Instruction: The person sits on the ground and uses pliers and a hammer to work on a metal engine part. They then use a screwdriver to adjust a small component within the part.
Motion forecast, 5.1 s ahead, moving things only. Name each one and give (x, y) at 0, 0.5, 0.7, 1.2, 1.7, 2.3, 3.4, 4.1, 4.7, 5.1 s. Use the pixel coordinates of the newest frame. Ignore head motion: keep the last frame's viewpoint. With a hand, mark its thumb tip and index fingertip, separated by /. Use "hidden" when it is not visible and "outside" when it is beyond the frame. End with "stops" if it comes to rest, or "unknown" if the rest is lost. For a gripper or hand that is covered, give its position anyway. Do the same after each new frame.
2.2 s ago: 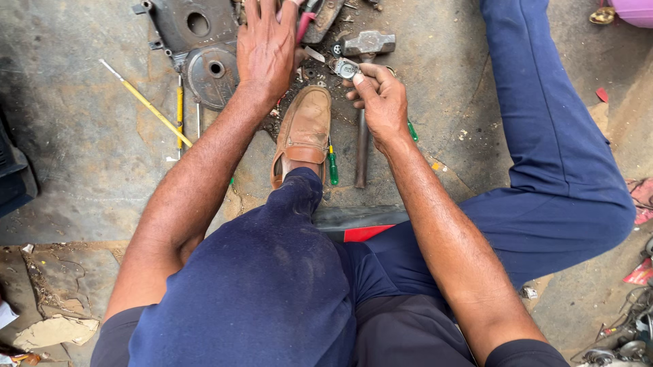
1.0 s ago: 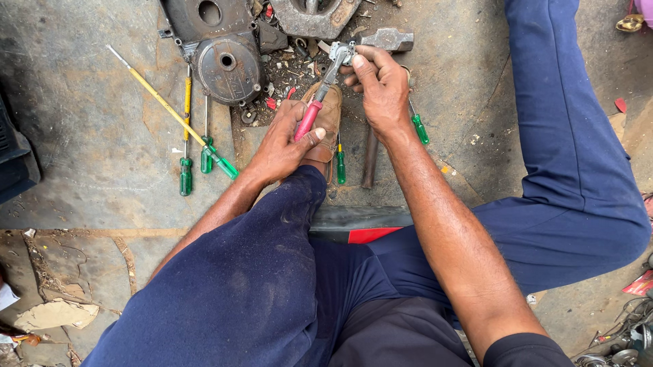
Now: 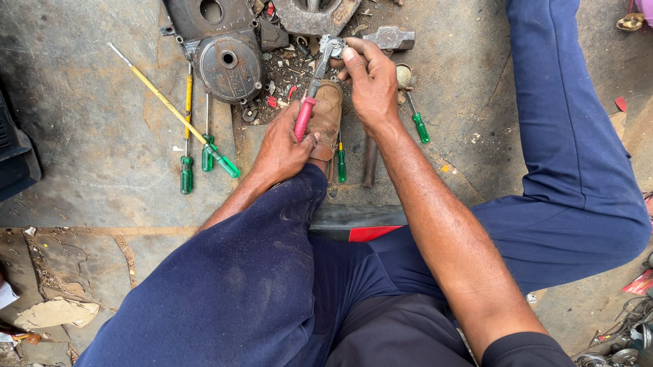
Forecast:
red-handled pliers: (310, 96) (306, 94) (302, 89) (301, 78) (303, 79) (309, 79) (312, 80) (316, 76) (322, 78) (325, 79)
small silver metal valve part: (333, 47) (328, 45) (321, 41) (325, 31) (324, 30) (325, 28) (327, 30) (322, 24) (326, 27) (325, 30)
short green screwdriver with yellow sleeve: (341, 159) (341, 159) (341, 159) (341, 159) (370, 137) (335, 44) (328, 45) hidden hidden hidden
left hand: (316, 137)/(311, 105) (304, 133)/(300, 106) (306, 127)/(297, 100) (312, 107)/(296, 88) (315, 106)/(299, 91) (315, 108)/(301, 93) (318, 111)/(301, 95) (322, 107)/(307, 93) (326, 110)/(308, 91) (329, 113)/(310, 90)
right hand: (346, 51)/(342, 40) (340, 49)/(338, 41) (338, 46)/(336, 34) (357, 148)/(363, 144) (367, 146)/(378, 141) (356, 43)/(353, 29) (358, 46)/(359, 30) (347, 23)/(343, 16) (344, 20)/(350, 23) (336, 18)/(335, 16)

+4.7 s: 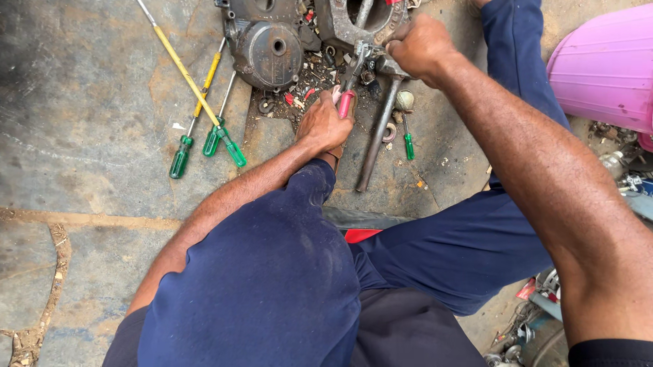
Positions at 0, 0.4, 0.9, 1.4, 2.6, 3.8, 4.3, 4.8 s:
left hand: (347, 118)/(326, 98) (350, 121)/(328, 98) (355, 122)/(331, 100) (356, 111)/(336, 100) (359, 121)/(338, 105) (355, 120)/(335, 94) (354, 121)/(332, 91) (351, 122)/(332, 98)
right hand: (394, 49)/(393, 52) (391, 46)/(386, 44) (392, 42)/(386, 39) (397, 45)/(390, 43) (401, 52)/(390, 47) (403, 51)/(406, 32) (392, 50)/(387, 49) (392, 47)/(386, 44)

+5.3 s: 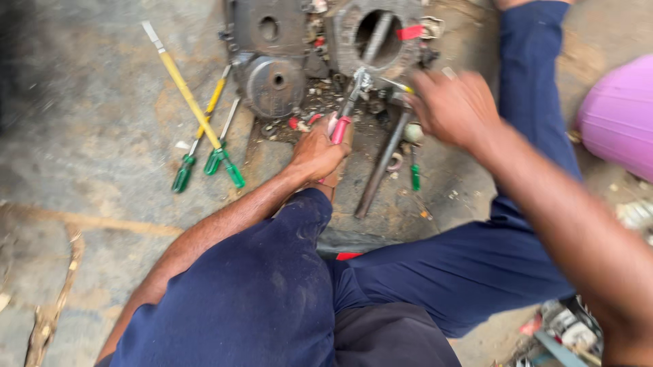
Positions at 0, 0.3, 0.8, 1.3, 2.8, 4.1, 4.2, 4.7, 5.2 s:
red-handled pliers: (343, 116) (314, 136) (170, 170) (201, 141) (344, 133) (348, 150) (348, 150) (347, 148) (343, 139)
small silver metal valve part: (362, 79) (339, 91) (130, 131) (177, 78) (370, 85) (389, 109) (390, 108) (388, 106) (378, 90)
short green screwdriver with yellow sleeve: (410, 92) (386, 154) (409, 160) stops
small green screwdriver with bare shaft: (414, 169) (414, 169) (414, 169) (414, 169) (370, 140) (374, 150) stops
left hand: (348, 150)/(335, 117) (318, 168)/(305, 132) (206, 183)/(193, 172) (236, 167)/(217, 143) (335, 181)/(362, 144) (335, 194)/(363, 168) (337, 193)/(364, 169) (335, 192)/(362, 169) (328, 189)/(363, 155)
right hand: (412, 100)/(419, 84) (384, 160)/(393, 152) (327, 160)/(339, 149) (434, 161)/(429, 151) (437, 130)/(434, 125) (417, 156)/(427, 148) (416, 154)/(426, 148) (413, 149)/(426, 150) (412, 154)/(426, 152)

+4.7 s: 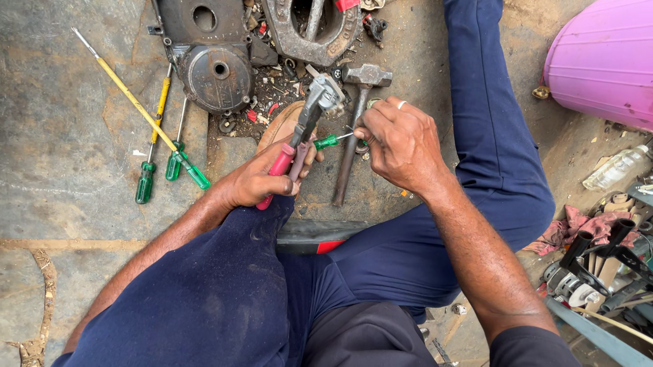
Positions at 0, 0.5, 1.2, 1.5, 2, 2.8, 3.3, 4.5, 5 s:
red-handled pliers: (295, 143) (287, 135) (286, 134) (298, 113) (293, 96) stops
small silver metal valve part: (328, 92) (311, 77) (304, 73) (315, 54) (314, 54) (320, 52) (321, 53) (310, 51) (310, 50)
small green screwdriver with bare shaft: (333, 140) (330, 143) (329, 141) (334, 120) (367, 100) (360, 79) (361, 77) (350, 54) (347, 54)
left hand: (290, 190)/(318, 161) (280, 189)/(315, 147) (282, 183)/(311, 151) (298, 161)/(316, 133) (296, 129)/(277, 111) (295, 122)/(274, 102) (294, 123)/(276, 99) (294, 122)/(278, 103) (295, 125)/(280, 106)
right hand: (359, 131)/(371, 129) (357, 136)/(370, 131) (344, 134)/(352, 118) (323, 124)/(317, 115) (368, 99)/(367, 86) (356, 77)/(353, 69) (356, 72)/(354, 68) (344, 54)/(339, 51) (345, 51)/(340, 51)

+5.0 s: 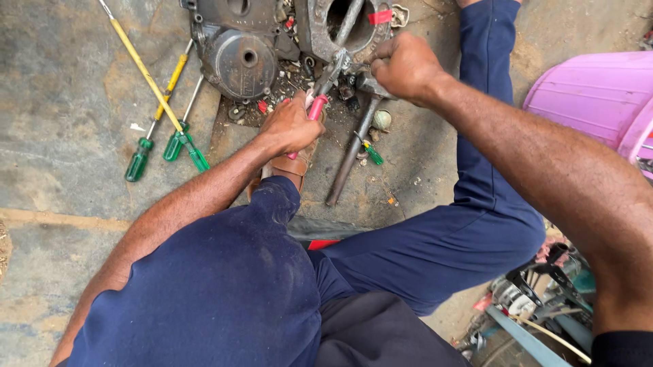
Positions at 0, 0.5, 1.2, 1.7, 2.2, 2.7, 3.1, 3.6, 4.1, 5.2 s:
red-handled pliers: (318, 95) (319, 94) (320, 76) (330, 101) (331, 97) (330, 104) (330, 103) stops
small silver metal valve part: (343, 59) (343, 61) (353, 68) (356, 67) (349, 57) (347, 64) (347, 62) (347, 59) (344, 63) (356, 61)
small green screwdriver with bare shaft: (367, 66) (367, 67) (377, 81) (417, 57) (391, 48) hidden hidden hidden (387, 47) hidden
left hand: (317, 129)/(301, 107) (318, 128)/(303, 108) (316, 106)/(288, 92) (340, 131)/(315, 113) (341, 125)/(316, 115) (334, 129)/(314, 120) (336, 129)/(316, 122) (336, 127)/(317, 119) (336, 127)/(314, 116) (320, 127)/(307, 108)
right hand: (378, 66)/(372, 65) (380, 70)/(381, 66) (380, 89)/(376, 83) (409, 45)/(424, 42) (437, 30)/(414, 47) (442, 27)/(409, 47) (458, 29)/(423, 50) (452, 22)/(417, 41) (446, 17)/(421, 40) (393, 72)/(381, 69)

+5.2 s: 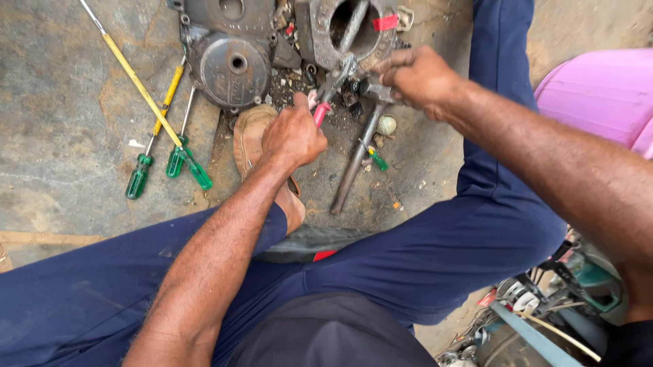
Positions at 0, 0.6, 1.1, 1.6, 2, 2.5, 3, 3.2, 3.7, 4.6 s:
right hand: (387, 80)/(376, 75) (388, 89)/(369, 72) (375, 75)/(388, 62) (383, 80)/(380, 88) (384, 89)/(392, 73) (382, 76)/(372, 75) (382, 84)/(387, 71) (383, 87)/(399, 72) (386, 75)/(382, 85) (392, 71)/(385, 67)

